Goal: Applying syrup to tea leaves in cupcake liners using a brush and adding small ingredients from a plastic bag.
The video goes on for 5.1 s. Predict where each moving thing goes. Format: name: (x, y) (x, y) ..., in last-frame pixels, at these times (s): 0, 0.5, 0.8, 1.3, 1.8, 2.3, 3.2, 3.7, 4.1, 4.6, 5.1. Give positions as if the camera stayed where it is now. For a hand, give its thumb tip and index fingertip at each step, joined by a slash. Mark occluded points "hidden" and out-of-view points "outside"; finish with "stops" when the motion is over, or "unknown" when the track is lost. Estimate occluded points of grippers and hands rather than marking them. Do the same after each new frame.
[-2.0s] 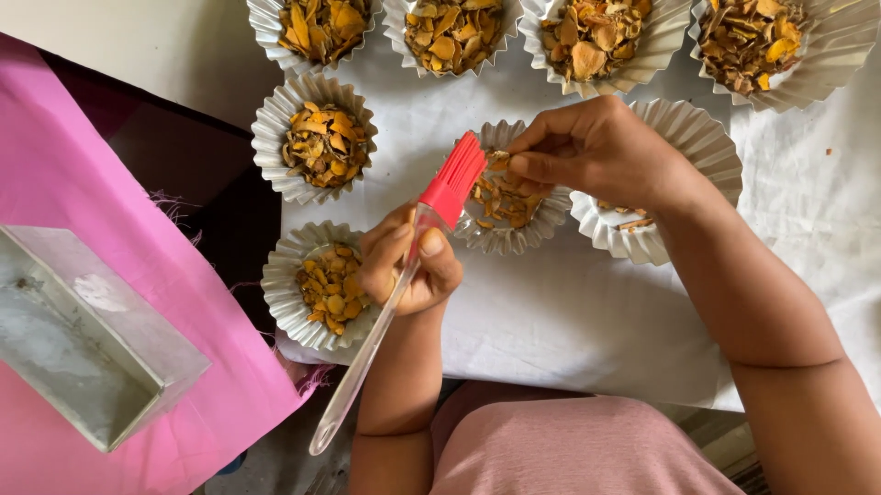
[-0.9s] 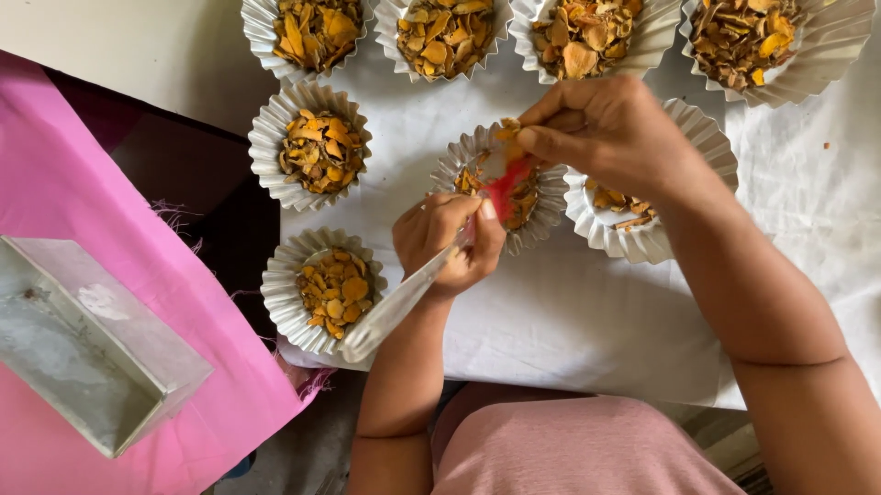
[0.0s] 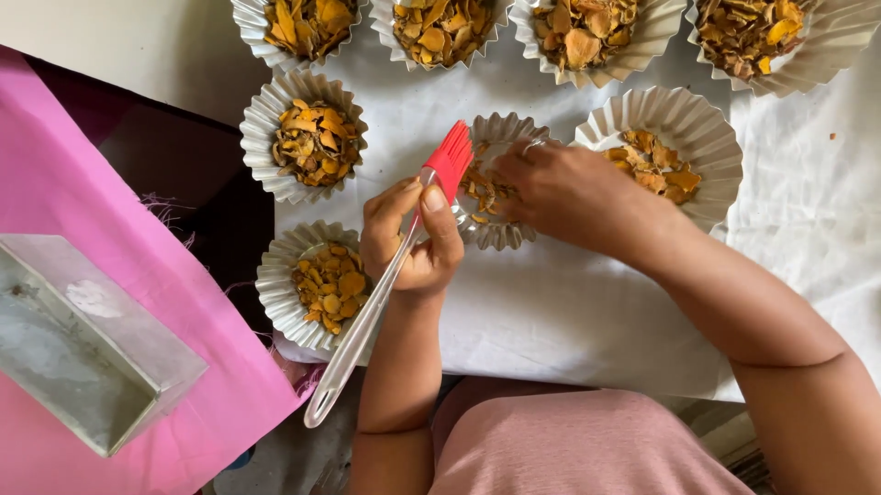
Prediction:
red silicone brush with clear handle: (403, 252) (403, 251) (401, 253) (414, 274) (409, 261) (405, 259) (411, 271) (447, 259) (437, 227) (471, 203) (384, 252)
left hand: (428, 190)/(417, 185) (436, 188)/(423, 184) (431, 199)/(416, 194) (442, 232)/(430, 231) (434, 211)/(418, 207) (433, 205)/(417, 201) (444, 227)/(428, 218) (473, 213)/(461, 210) (500, 194)/(491, 186) (508, 179)/(500, 179) (422, 184)/(410, 182)
right hand: (503, 198)/(506, 174) (505, 192)/(508, 189) (508, 181)/(498, 175) (512, 160)/(498, 156) (567, 156)/(562, 145) (488, 217)/(497, 197) (522, 175)/(512, 169) (531, 165)/(508, 152) (635, 156)/(663, 158) (612, 148)/(623, 141) (474, 216)/(464, 178)

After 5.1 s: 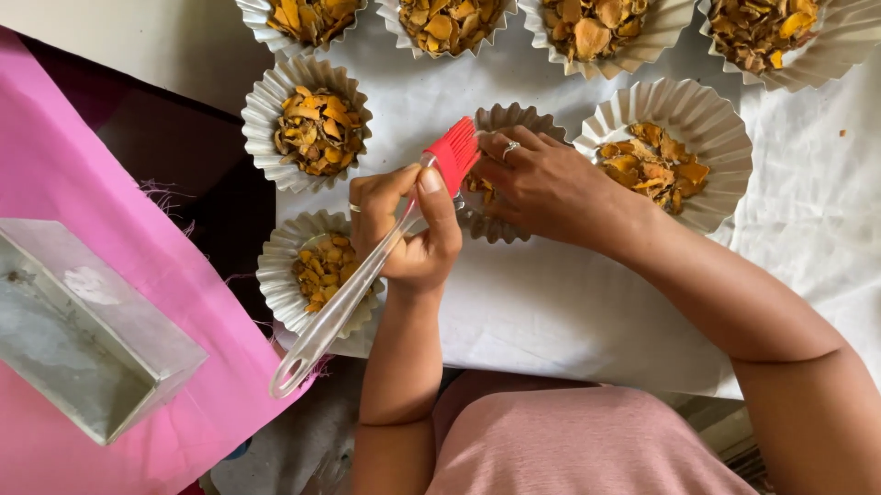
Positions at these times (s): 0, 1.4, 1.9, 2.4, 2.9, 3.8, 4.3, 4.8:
red silicone brush with clear handle: (392, 239) (399, 231) (392, 231) (425, 238) (445, 262) (403, 246) stops
left hand: (432, 171)/(420, 168) (435, 165)/(427, 162) (423, 179)/(414, 174) (459, 193)/(447, 183) (476, 212)/(465, 204) (433, 187)/(419, 180) stops
right hand: (480, 206)/(472, 168) (487, 187)/(497, 176) (510, 182)/(508, 167) (533, 161)/(520, 153) (529, 157)/(518, 154) (487, 207)/(476, 179) (493, 199)/(503, 171) (501, 192)/(510, 184)

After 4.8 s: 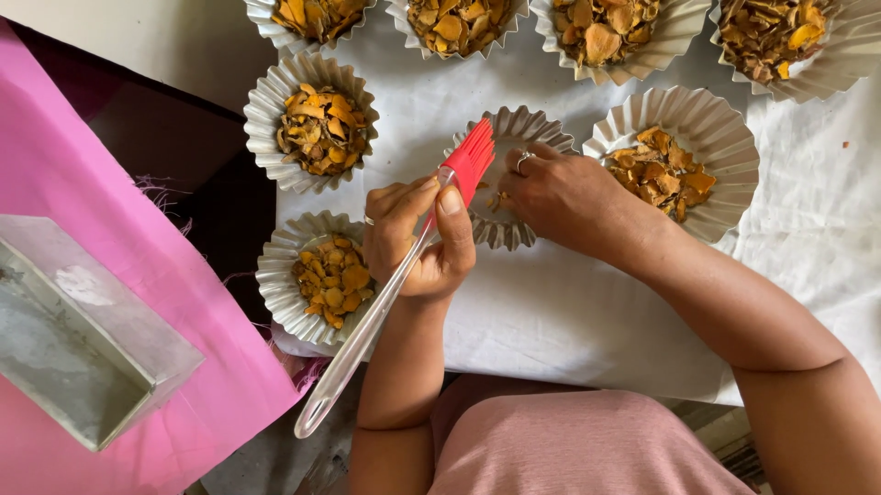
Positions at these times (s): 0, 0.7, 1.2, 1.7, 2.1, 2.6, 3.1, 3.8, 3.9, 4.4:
red silicone brush with clear handle: (412, 256) (413, 252) (426, 253) (415, 252) (483, 192) (473, 190) (384, 237) (392, 239) (392, 239) (401, 237)
left hand: (449, 190)/(435, 182) (449, 185)/(438, 179) (462, 213)/(451, 202) (455, 197)/(444, 192) (541, 182)/(532, 179) (514, 172)/(506, 179) (425, 166)/(414, 162) (436, 168)/(425, 163) stops
right hand: (506, 197)/(515, 189) (517, 189)/(515, 186) (541, 166)/(529, 150) (612, 161)/(591, 142) (665, 147)/(735, 161) (655, 144)/(670, 142) (477, 212)/(493, 175) (495, 197)/(499, 186) (503, 195)/(505, 194) (508, 193)/(510, 188)

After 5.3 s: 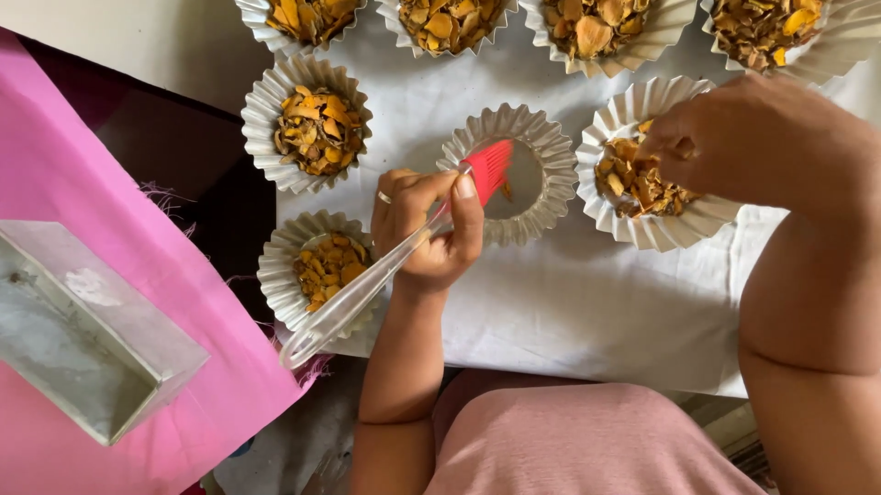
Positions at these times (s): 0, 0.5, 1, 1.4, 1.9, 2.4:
red silicone brush with clear handle: (417, 237) (389, 242) (389, 245) (386, 246) (387, 244) (417, 270)
left hand: (458, 179)/(449, 181) (430, 175)/(425, 172) (432, 176)/(426, 174) (431, 176)/(423, 174) (429, 176)/(422, 174) (459, 216)/(447, 205)
right hand: (665, 147)/(646, 154) (515, 195)/(524, 187) (489, 201)/(511, 204) (471, 199)/(498, 188) (500, 185)/(509, 180) (521, 164)/(513, 164)

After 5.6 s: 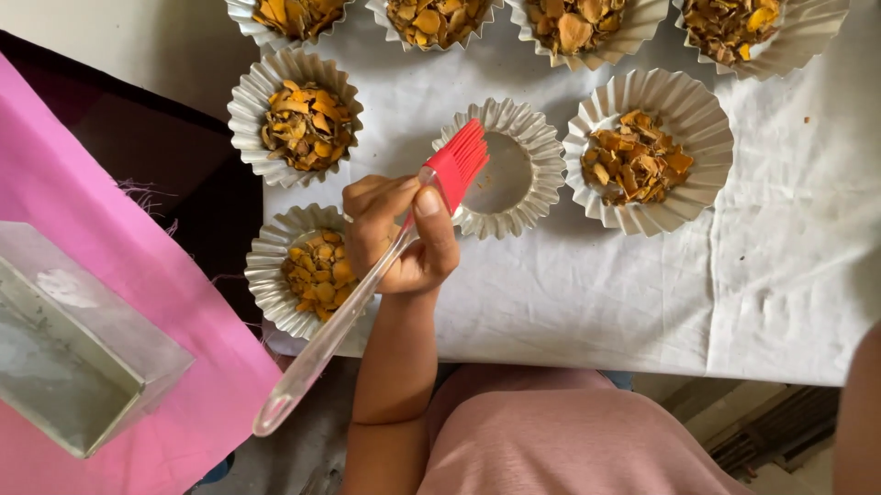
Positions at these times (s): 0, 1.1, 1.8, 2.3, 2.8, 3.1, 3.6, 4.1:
red silicone brush with clear handle: (394, 252) (393, 260) (398, 238) (452, 254) (270, 295) (281, 243) (289, 225) (291, 197)
small fluted metal tin: (498, 168) (498, 168) (693, 116) (846, 147) (833, 152) stops
left hand: (428, 193)/(416, 184) (411, 219)/(387, 207) (401, 214)/(380, 203) (468, 213)/(455, 181) (282, 290)/(285, 244) (269, 245)/(303, 194) (282, 224)/(309, 197) (258, 197)/(310, 165)

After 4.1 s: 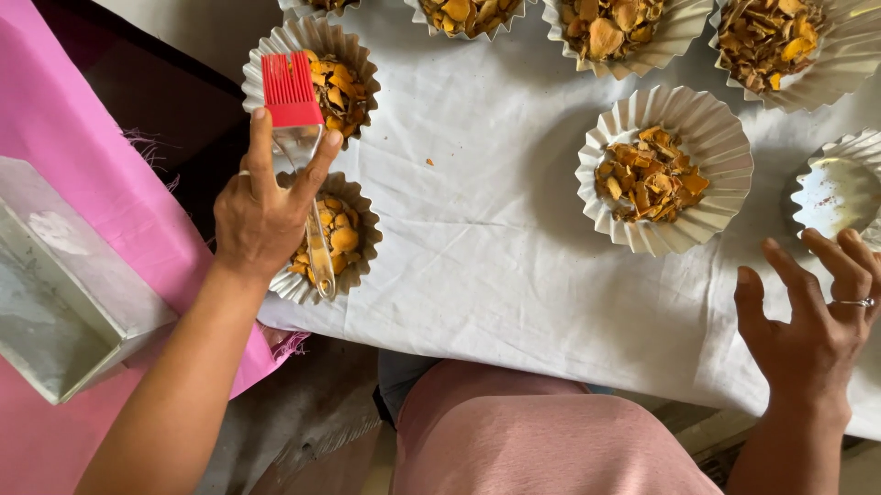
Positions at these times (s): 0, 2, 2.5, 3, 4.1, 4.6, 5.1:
red silicone brush with clear handle: (304, 168) (325, 162) stops
large fluted metal tin with dried orange slices: (663, 170) (676, 167) (530, 152) (510, 142) stops
small clear plastic bag: hidden hidden hidden (724, 212) (628, 230) (628, 218) (647, 138)
left hand: (271, 163)/(328, 138) (624, 227)/(635, 209) (504, 219)/(508, 201) (620, 252)/(582, 151) (676, 301)/(671, 247) (636, 254)/(629, 247) (499, 153)/(496, 122)

